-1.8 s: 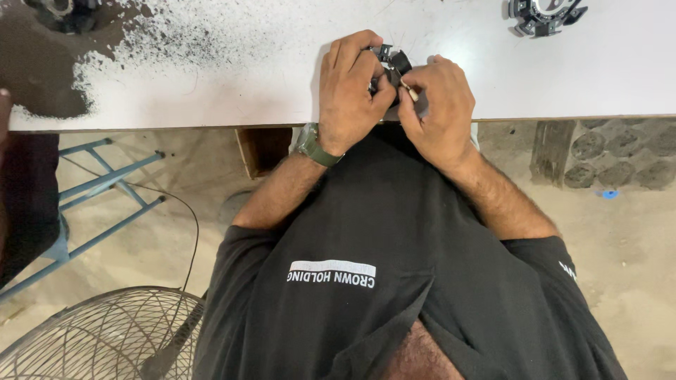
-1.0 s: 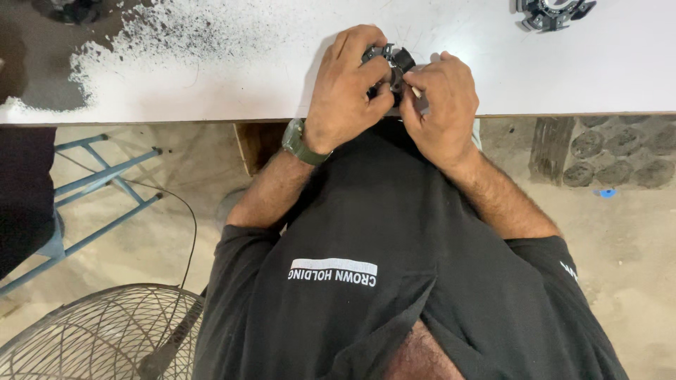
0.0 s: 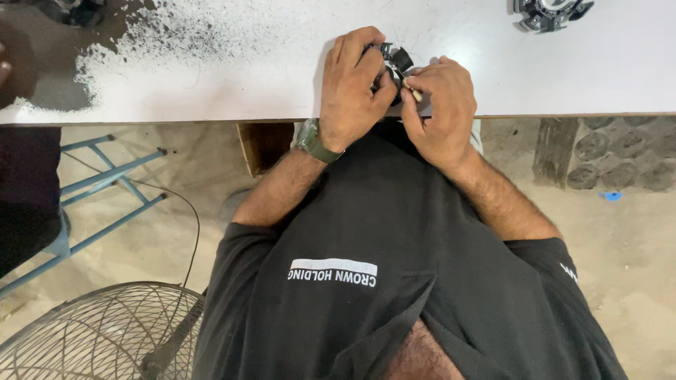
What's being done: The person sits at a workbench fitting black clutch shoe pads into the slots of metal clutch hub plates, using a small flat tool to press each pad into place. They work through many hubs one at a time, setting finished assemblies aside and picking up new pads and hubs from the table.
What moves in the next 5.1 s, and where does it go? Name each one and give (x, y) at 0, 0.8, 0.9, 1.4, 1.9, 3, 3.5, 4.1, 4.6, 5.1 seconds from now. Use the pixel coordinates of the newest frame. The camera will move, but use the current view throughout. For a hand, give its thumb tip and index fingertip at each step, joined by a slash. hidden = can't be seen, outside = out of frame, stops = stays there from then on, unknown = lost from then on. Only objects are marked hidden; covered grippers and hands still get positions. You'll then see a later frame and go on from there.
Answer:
small flat tool with cream handle: (414, 92) (416, 92) (415, 93) (413, 96) (426, 79) (414, 87) (410, 94) (467, 67) (520, 43) (568, 14)
black and silver clutch hub: (387, 72) (388, 72) (388, 74) (388, 77) (381, 79) (400, 79) (396, 80) (396, 80) (499, 45) (543, 15)
left hand: (385, 75)/(381, 67) (387, 78)/(382, 71) (385, 79)/(383, 71) (383, 82)/(380, 75) (362, 71)/(350, 62) (382, 69)/(384, 57) (376, 79)/(377, 69) (379, 81)/(377, 71) unknown
right hand: (406, 89)/(413, 82) (408, 89)/(413, 82) (408, 90)/(412, 82) (406, 89)/(406, 83) (421, 83)/(427, 77) (405, 83)/(408, 76) (402, 88)/(404, 81) (406, 86)/(405, 80) (515, 52)/(521, 43) (567, 33)/(571, 20)

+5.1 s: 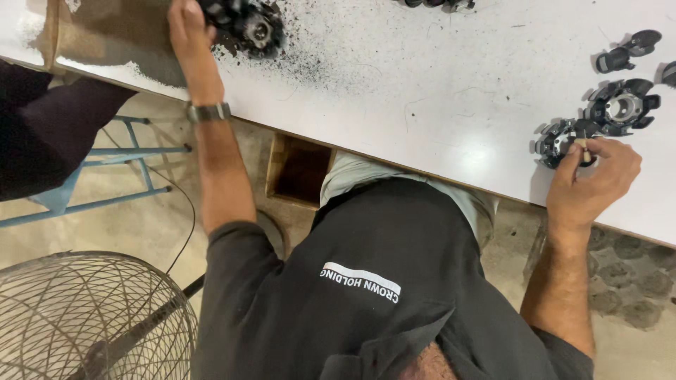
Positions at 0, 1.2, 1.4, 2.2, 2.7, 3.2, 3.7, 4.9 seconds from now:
small flat tool with cream handle: (582, 149) (466, 165) (455, 168) (454, 165) (459, 166) (466, 166) (468, 159) (460, 165)
black and silver clutch hub: (220, 11) (442, 145) (443, 146) (443, 146) (445, 146) (446, 146) (445, 146) (453, 150)
left hand: outside (438, 153)/(441, 137) (435, 149)/(437, 140) (437, 150)/(434, 145) (441, 147)/(439, 140) (435, 136)/(431, 129) (437, 140)/(438, 131) (437, 141)/(443, 131)
right hand: (579, 162)/(584, 154) (460, 166)/(473, 161) (449, 165)/(458, 158) (451, 162)/(458, 158) (454, 161)/(460, 156) (462, 160)/(469, 156) (462, 154)/(469, 149) (452, 159)/(461, 154)

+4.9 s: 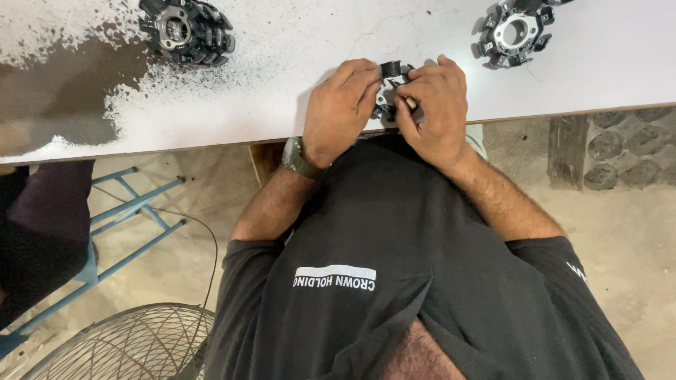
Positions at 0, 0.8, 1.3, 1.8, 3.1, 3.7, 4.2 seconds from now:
small flat tool with cream handle: (409, 101) (406, 102) (481, 57) (570, 5) (467, 69) (427, 85) (414, 87)
black and silver clutch hub: (389, 91) (390, 92) (428, 80) outside outside stops
black and silver clutch hub: (174, 27) (174, 27) (174, 27) (182, 26) (357, 73) (386, 90) (380, 85)
left hand: (375, 86)/(377, 72) (370, 97)/(371, 87) (307, 67)/(287, 49) (219, 24)/outside (349, 63)/(365, 10) (383, 96)/(378, 77) (378, 83)/(375, 71)
right hand: (400, 98)/(403, 90) (396, 96)/(398, 89) (435, 79)/(435, 73) (564, 24)/(572, 10) (464, 79)/(478, 67) (426, 89)/(437, 79) (405, 84)/(413, 77)

